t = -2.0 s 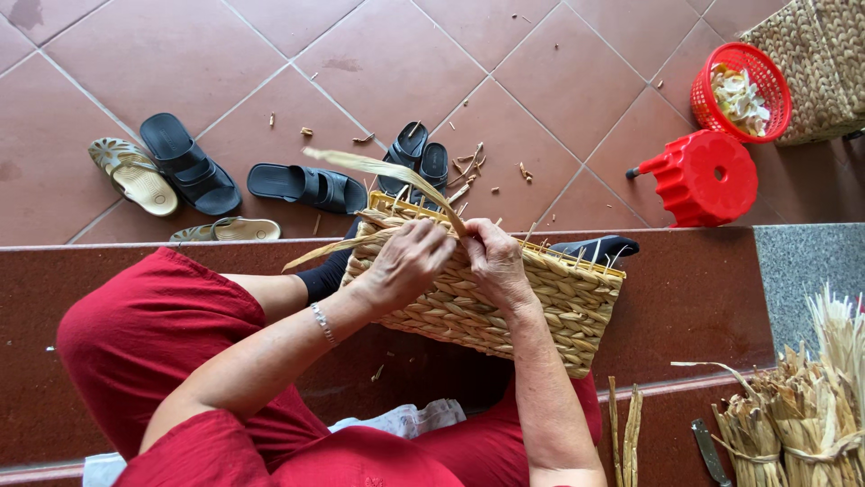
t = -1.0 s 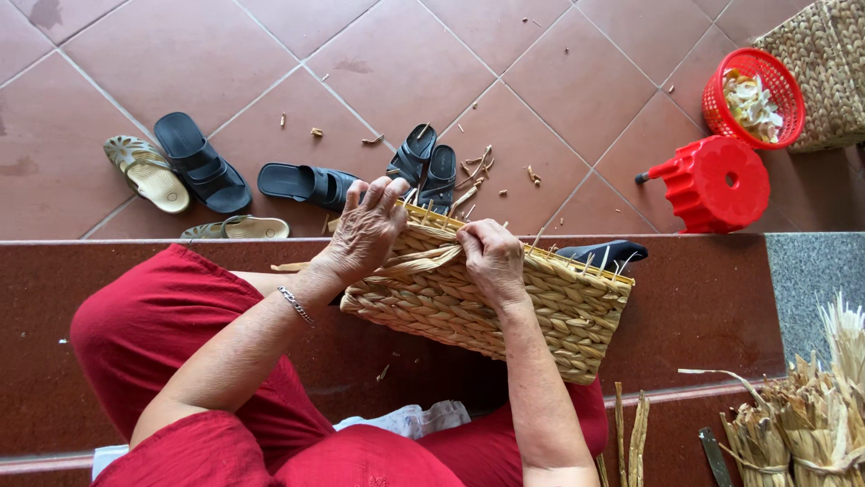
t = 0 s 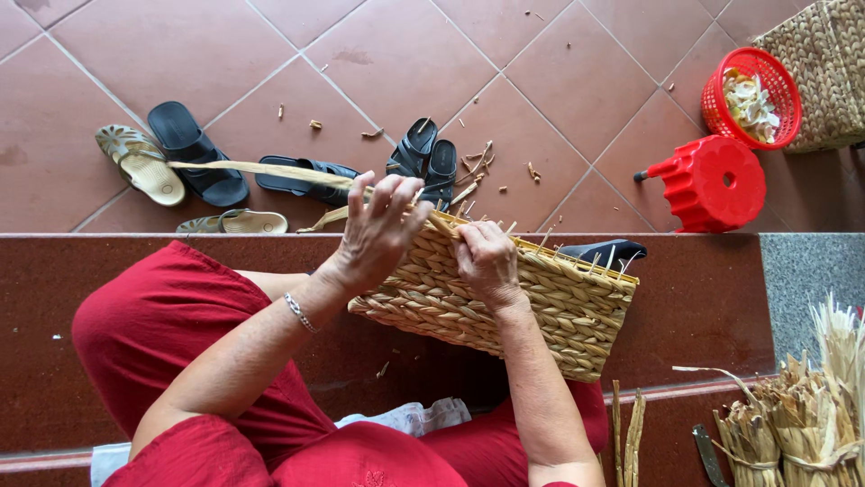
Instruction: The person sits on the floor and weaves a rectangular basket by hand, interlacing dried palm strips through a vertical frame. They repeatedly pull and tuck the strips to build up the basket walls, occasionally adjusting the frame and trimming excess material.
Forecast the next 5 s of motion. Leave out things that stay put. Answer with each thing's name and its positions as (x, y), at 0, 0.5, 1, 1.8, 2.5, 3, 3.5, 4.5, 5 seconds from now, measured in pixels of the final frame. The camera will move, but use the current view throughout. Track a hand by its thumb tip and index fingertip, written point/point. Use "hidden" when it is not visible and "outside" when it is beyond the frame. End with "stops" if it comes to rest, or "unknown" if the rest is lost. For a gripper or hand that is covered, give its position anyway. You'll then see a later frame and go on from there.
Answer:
dried palm strip: (284, 172) (463, 164) (381, 194) (327, 246) (375, 231) (336, 231) (354, 206) (324, 208) (372, 115)
left hand: (414, 225)/(425, 212) (461, 216)/(460, 205) (443, 262)/(452, 253) (407, 244)/(406, 240) (385, 250)/(390, 238) (426, 223)/(435, 202) (427, 254)/(428, 248) (393, 254)/(398, 230) (413, 209)/(413, 204)
right hand: (457, 235)/(458, 229) (467, 236)/(471, 233) (453, 234)/(453, 227) (455, 228)/(458, 225) (445, 230)/(444, 218) (453, 228)/(449, 220) (438, 219)/(438, 216) (425, 225)/(419, 213) (433, 220)/(432, 213)

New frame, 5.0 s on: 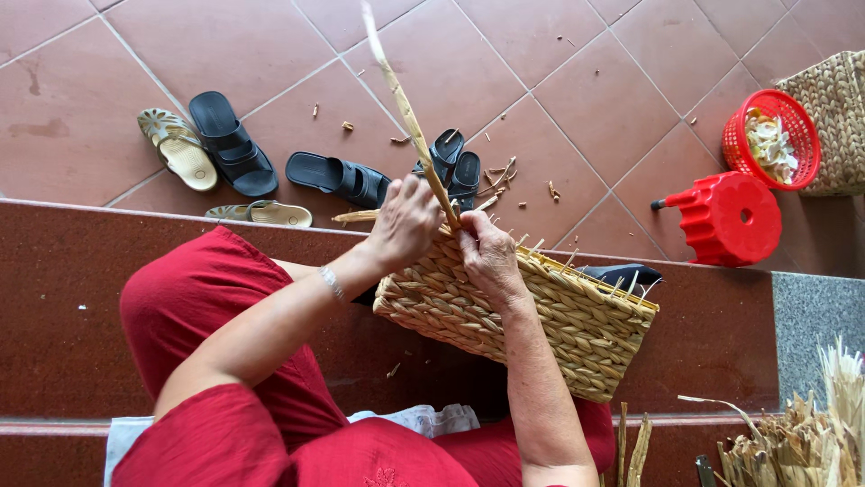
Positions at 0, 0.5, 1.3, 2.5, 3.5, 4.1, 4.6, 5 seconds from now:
dried palm strip: (412, 122) (390, 154) hidden hidden hidden hidden hidden hidden
dried palm strip: hidden hidden hidden (580, 434) (259, 206) (444, 208) (441, 227) (432, 222)
left hand: (442, 215)/(442, 211) (438, 244)/(438, 238) (418, 212)/(407, 219) (409, 208)/(404, 190) (160, 73)/(164, 73) (430, 204)/(428, 195) (452, 230)/(445, 225) (427, 242)/(420, 230)
right hand: (460, 228)/(460, 220) (445, 221)/(445, 218) (499, 242)/(505, 229) (578, 403)/(586, 399) (533, 333)/(530, 329) (465, 230)/(472, 212) (462, 238)/(463, 235) (457, 214)/(468, 198)

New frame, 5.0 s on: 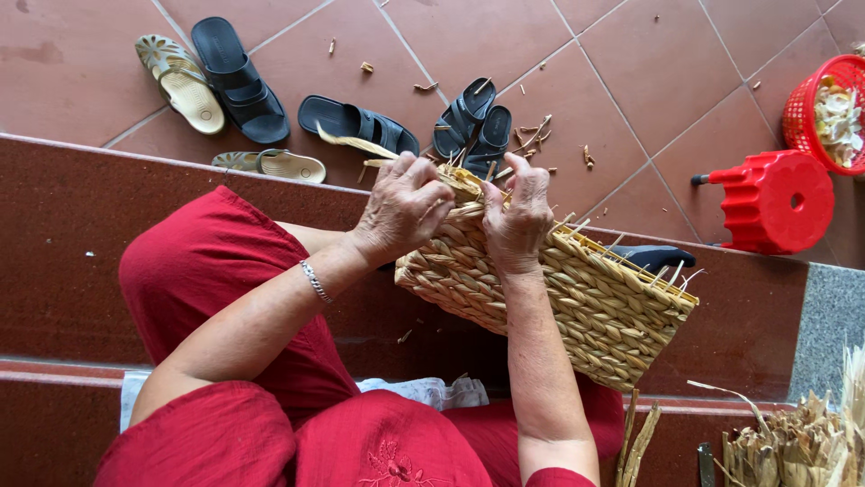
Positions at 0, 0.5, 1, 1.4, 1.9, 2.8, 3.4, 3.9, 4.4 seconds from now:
dried palm strip: (459, 192) (376, 183) (429, 218) (436, 250) (434, 221) (379, 154) (420, 164) (426, 193) (441, 186)
left hand: (452, 214)/(445, 200) (333, 165)/(331, 169) (453, 195)/(461, 169) (447, 237)/(466, 196) (465, 175)/(471, 183) (314, 103)/(300, 109) (450, 141)/(447, 140) (435, 177)/(426, 183) (438, 209)/(428, 191)
right hand: (487, 184)/(501, 167) (470, 214)/(468, 184) (470, 218)/(464, 209) (462, 220)/(463, 211) (438, 221)/(464, 216) (471, 211)/(494, 186) (537, 210)/(549, 191) (453, 173)/(457, 169) (458, 177)/(456, 170)

